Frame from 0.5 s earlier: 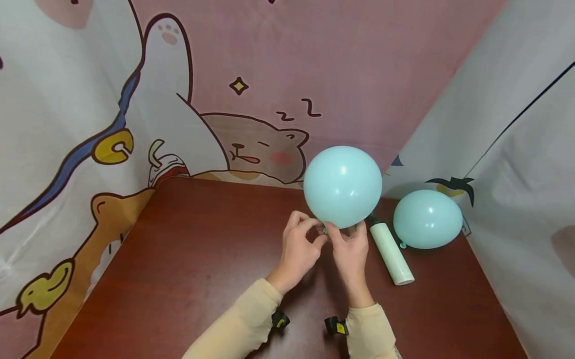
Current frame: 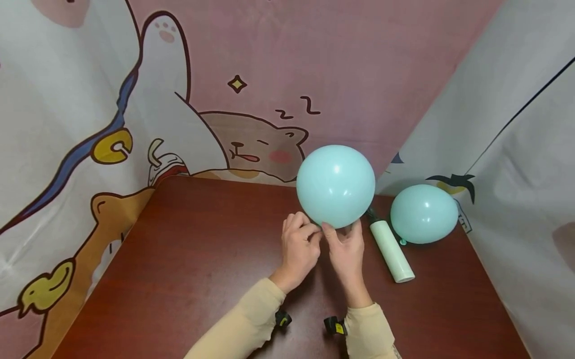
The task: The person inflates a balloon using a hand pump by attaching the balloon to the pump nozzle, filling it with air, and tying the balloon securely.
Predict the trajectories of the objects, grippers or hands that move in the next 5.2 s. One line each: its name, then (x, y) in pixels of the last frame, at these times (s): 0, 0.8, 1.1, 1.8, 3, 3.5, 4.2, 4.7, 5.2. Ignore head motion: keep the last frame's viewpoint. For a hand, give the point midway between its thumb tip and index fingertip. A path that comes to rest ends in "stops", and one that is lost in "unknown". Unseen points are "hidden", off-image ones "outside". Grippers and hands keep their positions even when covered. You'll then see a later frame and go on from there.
light blue balloon: (336, 185) (338, 186) (335, 185) (318, 184) (307, 187) (315, 186) (330, 203) (325, 210) (309, 212)
left hand: (329, 232) (325, 229) (328, 230) (312, 227) (311, 233) (308, 230) (316, 243) (300, 237) (286, 232)
right hand: (342, 214) (342, 216) (339, 214) (329, 216) (323, 219) (329, 221) (347, 218) (355, 219) (347, 225)

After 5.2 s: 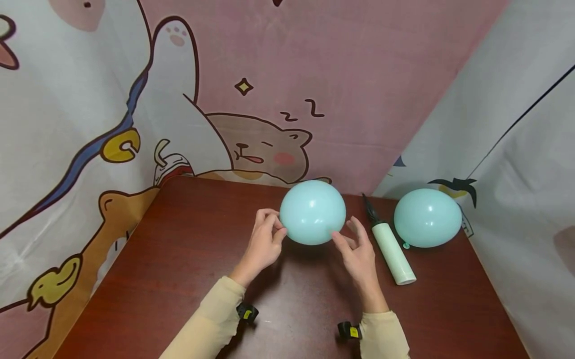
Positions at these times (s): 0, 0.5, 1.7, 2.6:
light blue balloon: (313, 212) (290, 205) (243, 186) (225, 187)
left hand: (289, 232) (271, 224) (231, 209) (218, 212)
right hand: (350, 225) (346, 230) (352, 235) (353, 237)

